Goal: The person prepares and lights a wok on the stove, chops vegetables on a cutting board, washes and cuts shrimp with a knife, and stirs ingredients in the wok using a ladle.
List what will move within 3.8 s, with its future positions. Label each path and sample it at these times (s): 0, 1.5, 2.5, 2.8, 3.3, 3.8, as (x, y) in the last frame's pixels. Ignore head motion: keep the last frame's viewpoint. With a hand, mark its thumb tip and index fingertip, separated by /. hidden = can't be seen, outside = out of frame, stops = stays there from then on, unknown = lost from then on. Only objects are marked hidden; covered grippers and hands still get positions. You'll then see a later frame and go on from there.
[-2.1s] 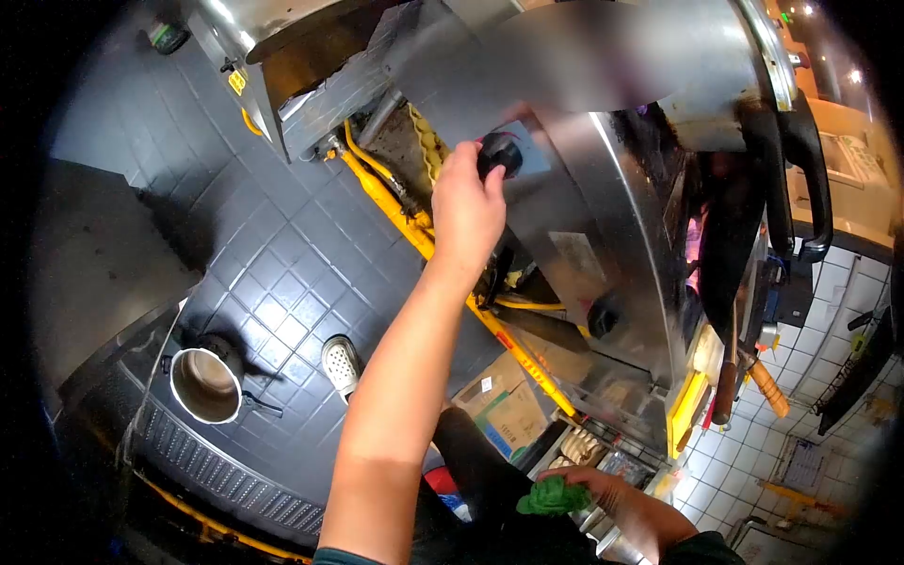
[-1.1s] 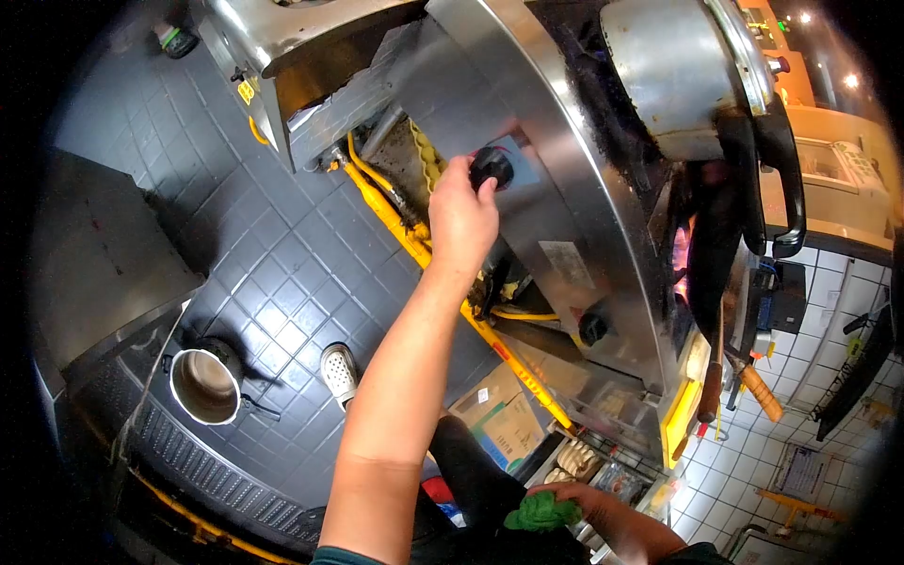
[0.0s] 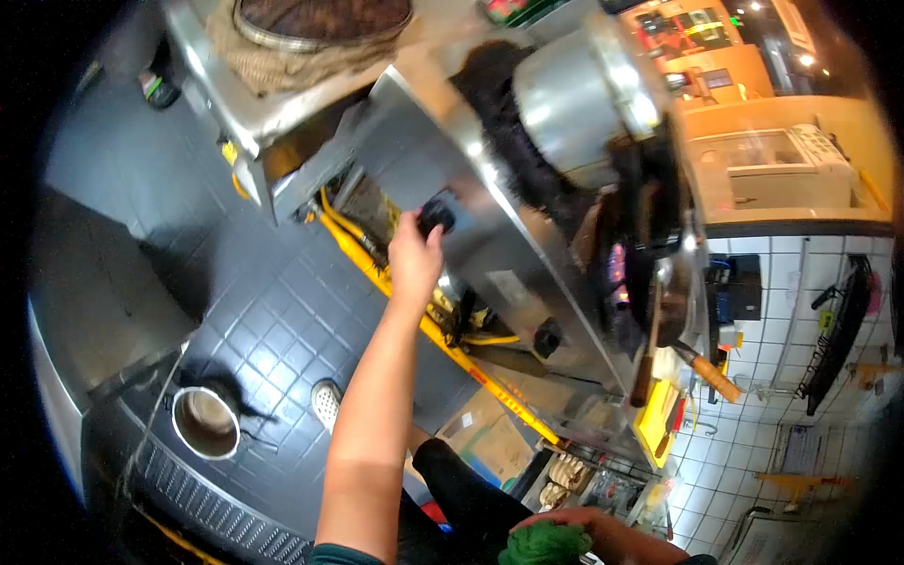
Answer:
black stove knob: (435, 218) (489, 232) hidden hidden hidden hidden
green cloth: (545, 545) (685, 84) (732, 418) (654, 395) (662, 400) (663, 406)
left hand: (437, 229)/(421, 215) (360, 552)/(350, 540) (310, 521)/(306, 508) (358, 552)/(353, 538) (408, 534)/(401, 518) (484, 550)/(481, 530)
right hand: (551, 535)/(508, 529) (690, 80)/(688, 69) (739, 418)/(743, 404) (658, 395)/(664, 384) (659, 412)/(671, 395) (682, 436)/(696, 421)

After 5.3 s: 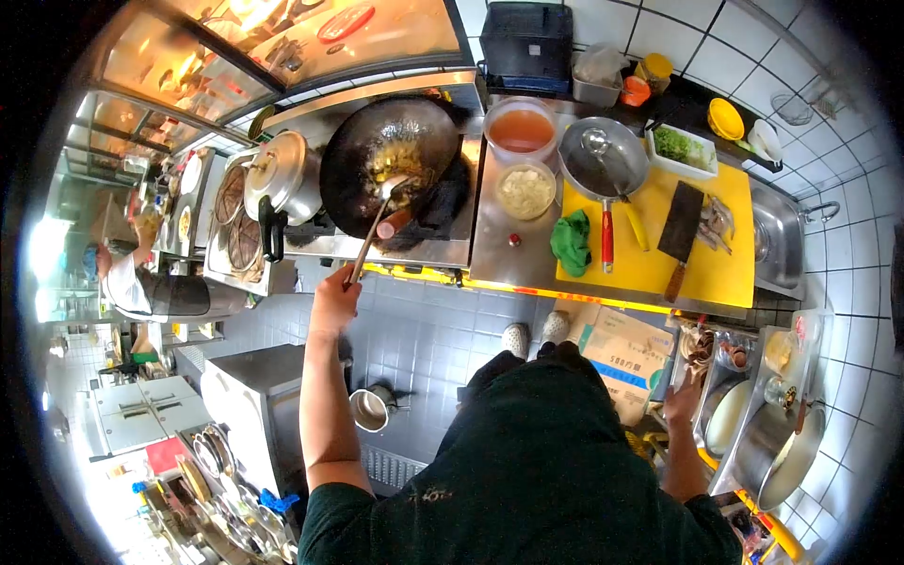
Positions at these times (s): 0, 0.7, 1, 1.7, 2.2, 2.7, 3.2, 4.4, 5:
long ladle with wooden handle: (374, 227) (371, 212) (396, 216) (447, 201) stops
cleaver with wooden handle: (679, 232) (679, 232) (679, 232) (675, 242) (684, 246) (679, 240) (667, 253) (695, 274) (701, 235)
left hand: (357, 284)/(354, 264) (356, 275)/(345, 256) (374, 296)/(359, 286) (690, 302)/(679, 277) (683, 299)/(687, 265) (671, 288)/(678, 255) (667, 303)/(667, 268) (680, 318)/(689, 287) (695, 297)/(705, 261)
right hand: (671, 389)/(692, 367) (698, 312)/(703, 305) (711, 252)/(714, 239) (702, 241)/(703, 230) (702, 245)/(703, 238) (696, 245)/(694, 235) (716, 241)/(716, 231) (715, 212)/(713, 206) (710, 248)/(708, 237)

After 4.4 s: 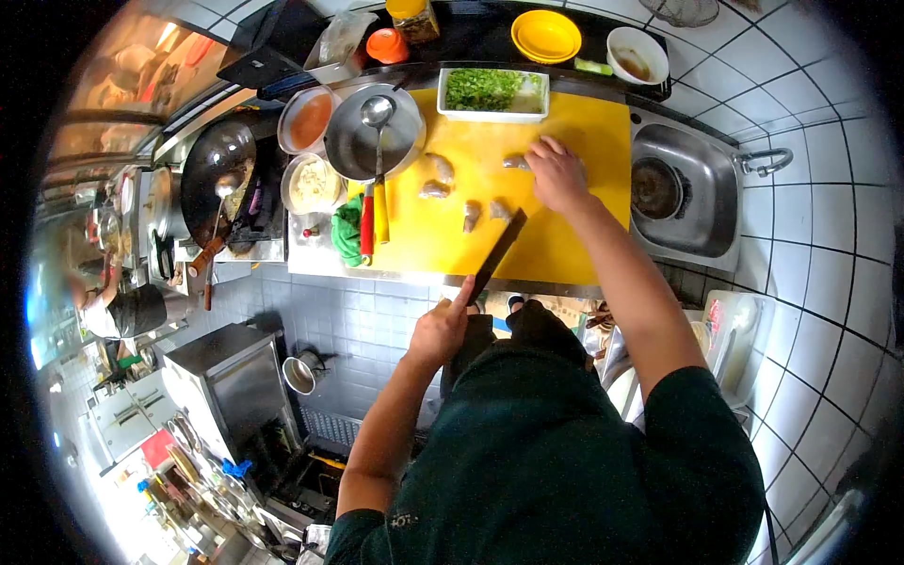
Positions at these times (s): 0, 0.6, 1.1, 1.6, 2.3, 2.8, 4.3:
cleaver with wooden handle: (497, 254) (482, 208) (508, 237) (460, 225) (514, 208) (506, 238) (554, 200)
pile of raw shrimp: (544, 161) (563, 171) (558, 165) (570, 168) (570, 168) (563, 161) (455, 179)
left hand: (462, 313)/(467, 277) (462, 293)/(457, 251) (476, 302)/(478, 261) (454, 294)/(442, 255) (479, 289)/(485, 248) (484, 297)/(481, 256) (516, 276)/(528, 235)
right hand: (534, 168)/(532, 160) (527, 217)/(521, 204) (553, 177)/(562, 164) (497, 189)/(515, 188) (553, 202)/(560, 195) (557, 180)/(560, 166) (585, 219)/(593, 204)

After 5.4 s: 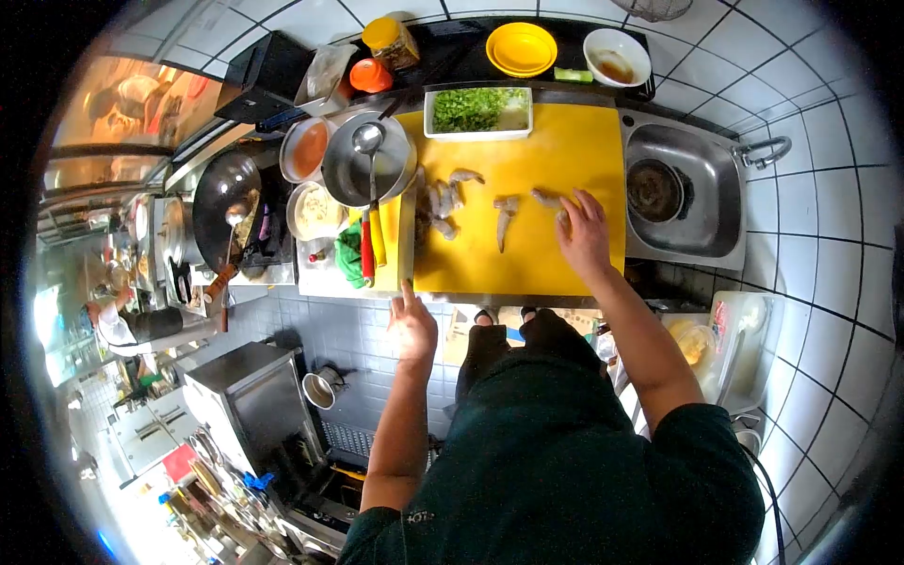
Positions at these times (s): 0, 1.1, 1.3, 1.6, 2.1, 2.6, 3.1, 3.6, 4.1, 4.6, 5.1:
cleaver with wooden handle: (407, 237) (453, 260) (468, 244) (493, 230) (509, 221) (509, 221) (513, 223) (514, 223) (518, 223) (506, 213) (237, 261)
pile of raw shrimp: (439, 202) (504, 227) (505, 227) (511, 211) (517, 199) (514, 200) (520, 217) (519, 217) (519, 201) (509, 189) (245, 232)
left hand: (419, 302)/(403, 281) (465, 312)/(468, 310) (479, 297)/(478, 301) (498, 280)/(495, 291) (513, 273)/(509, 282) (513, 273)/(509, 281) (512, 274)/(510, 282) (513, 275)/(511, 281) (518, 275)/(516, 278) (510, 283)/(511, 282) (265, 282)/(273, 283)
right hand: (560, 220)/(567, 199) (525, 227)/(520, 191) (507, 241)/(516, 190) (496, 237)/(511, 188) (502, 220)/(512, 189) (498, 221)/(506, 189) (523, 166)/(512, 160) (561, 203)/(564, 192) (504, 224)/(516, 189) (492, 216)/(504, 180) (244, 258)/(233, 236)

